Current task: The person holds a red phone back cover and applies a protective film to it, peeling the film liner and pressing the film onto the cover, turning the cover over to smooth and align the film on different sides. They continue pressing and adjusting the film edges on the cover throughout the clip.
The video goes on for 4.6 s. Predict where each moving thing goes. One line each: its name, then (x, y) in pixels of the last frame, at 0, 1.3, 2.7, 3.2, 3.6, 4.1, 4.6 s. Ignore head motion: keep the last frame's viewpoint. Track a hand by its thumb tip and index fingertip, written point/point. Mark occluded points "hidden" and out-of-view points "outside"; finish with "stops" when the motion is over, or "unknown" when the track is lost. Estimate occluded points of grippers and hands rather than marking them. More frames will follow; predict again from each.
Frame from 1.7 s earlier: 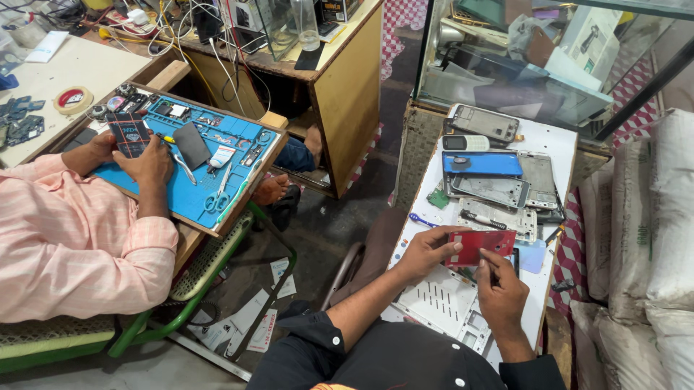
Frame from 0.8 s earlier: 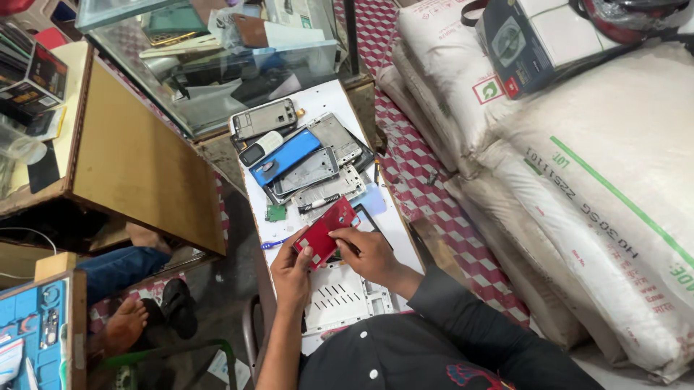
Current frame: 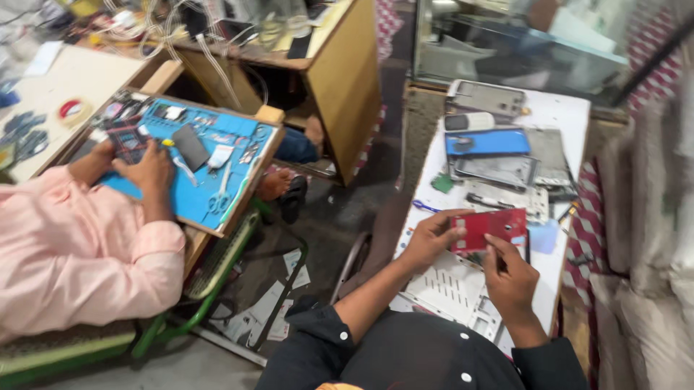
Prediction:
red phone back cover: (488, 231) (484, 216) (486, 218) (482, 220) (481, 225) (480, 224) (476, 216)
left hand: (463, 231)/(469, 213) (459, 223)/(457, 211) (459, 221)/(457, 210) (456, 218)/(456, 211) (455, 219)/(461, 211) (446, 213)/(463, 214) (441, 205)/(457, 205)
right hand: (489, 247)/(491, 235) (493, 247)/(492, 234) (484, 252)/(482, 239) (496, 244)/(496, 232) (497, 245)/(500, 230) (499, 245)/(503, 230) (513, 241)/(521, 236)

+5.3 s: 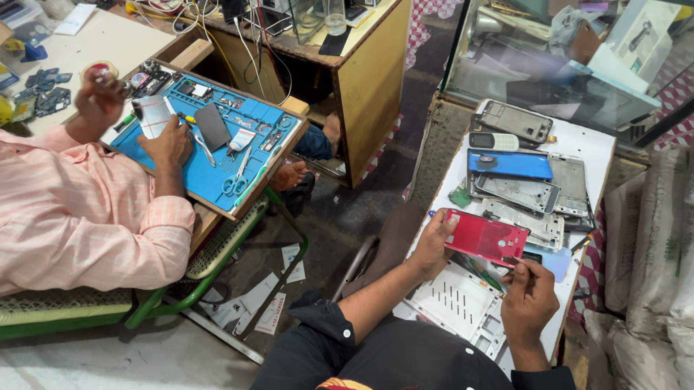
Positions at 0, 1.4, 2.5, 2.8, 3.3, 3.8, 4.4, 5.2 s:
red phone back cover: (486, 238) (476, 226) (475, 234) (478, 234) (483, 236) (485, 236) (489, 239) (492, 240)
left hand: (453, 218)/(460, 217) (470, 243)/(479, 243) (467, 244)/(479, 241) (470, 244)/(481, 242) (472, 247)/(483, 246) (475, 248)/(484, 254) (479, 252)/(488, 255) (481, 256)/(491, 255)
right hand: (517, 266)/(521, 263) (487, 269)/(491, 262) (494, 269)/(497, 255) (493, 268)/(496, 253) (493, 270)/(494, 255) (500, 269)/(503, 255) stops

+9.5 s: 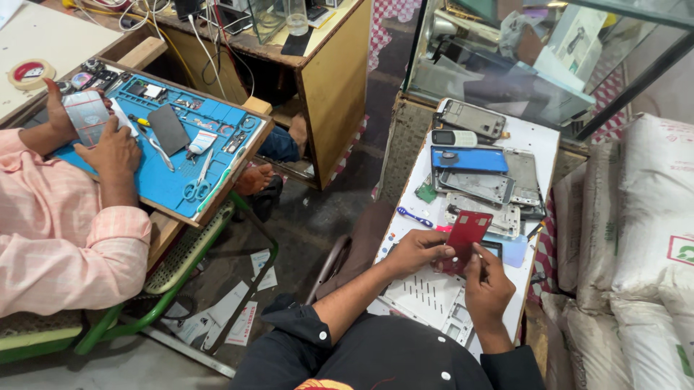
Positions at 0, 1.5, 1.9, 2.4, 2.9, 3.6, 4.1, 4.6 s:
red phone back cover: (464, 241) (468, 240) (469, 240) (484, 225) (474, 239) (468, 241) (468, 241) (473, 239)
left hand: (451, 251)/(459, 244) (452, 246)/(459, 245) (453, 246)/(461, 245) (469, 235)/(472, 234) (460, 246)/(466, 247) (454, 246)/(461, 245) (454, 245)/(462, 246) (458, 242)/(464, 242)
right hand: (473, 257)/(476, 245) (470, 258)/(475, 246) (476, 255)/(480, 244) (484, 228)/(486, 216) (477, 258)/(480, 246) (471, 258)/(473, 246) (469, 259)/(472, 245) (477, 252)/(481, 240)

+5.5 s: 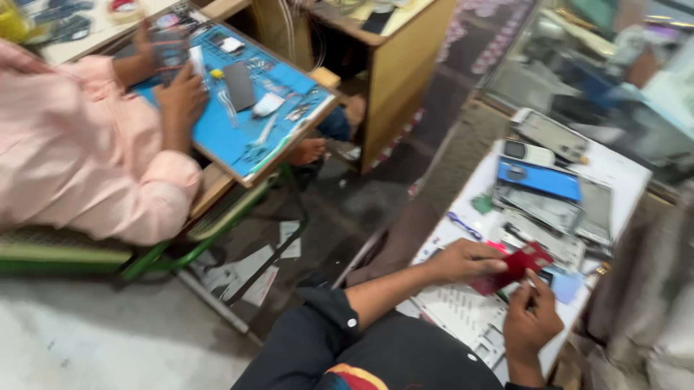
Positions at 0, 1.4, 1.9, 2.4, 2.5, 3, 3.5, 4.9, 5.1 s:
red phone back cover: (513, 269) (527, 260) (526, 260) (521, 264) stops

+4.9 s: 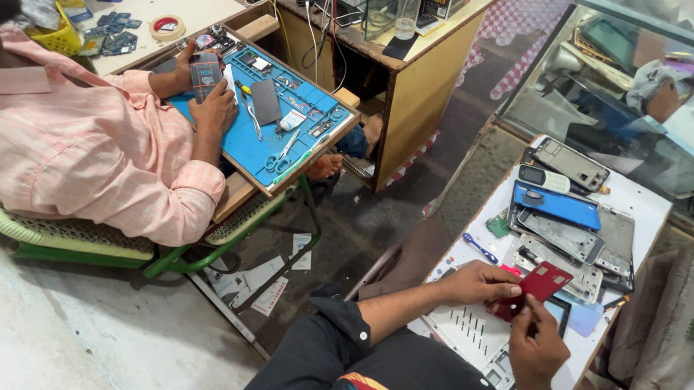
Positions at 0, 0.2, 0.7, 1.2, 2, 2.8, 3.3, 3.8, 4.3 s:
red phone back cover: (531, 290) (530, 291) (530, 290) (526, 289) (521, 279) (517, 275) (515, 272) (522, 272) (525, 282)
left hand: (515, 289)/(524, 290) (514, 291)/(522, 290) (512, 290)/(520, 289) (508, 284)/(518, 287) (502, 274)/(512, 273) (499, 270)/(509, 269) (496, 265)/(507, 268) (506, 287)/(516, 261) (502, 275)/(516, 267)

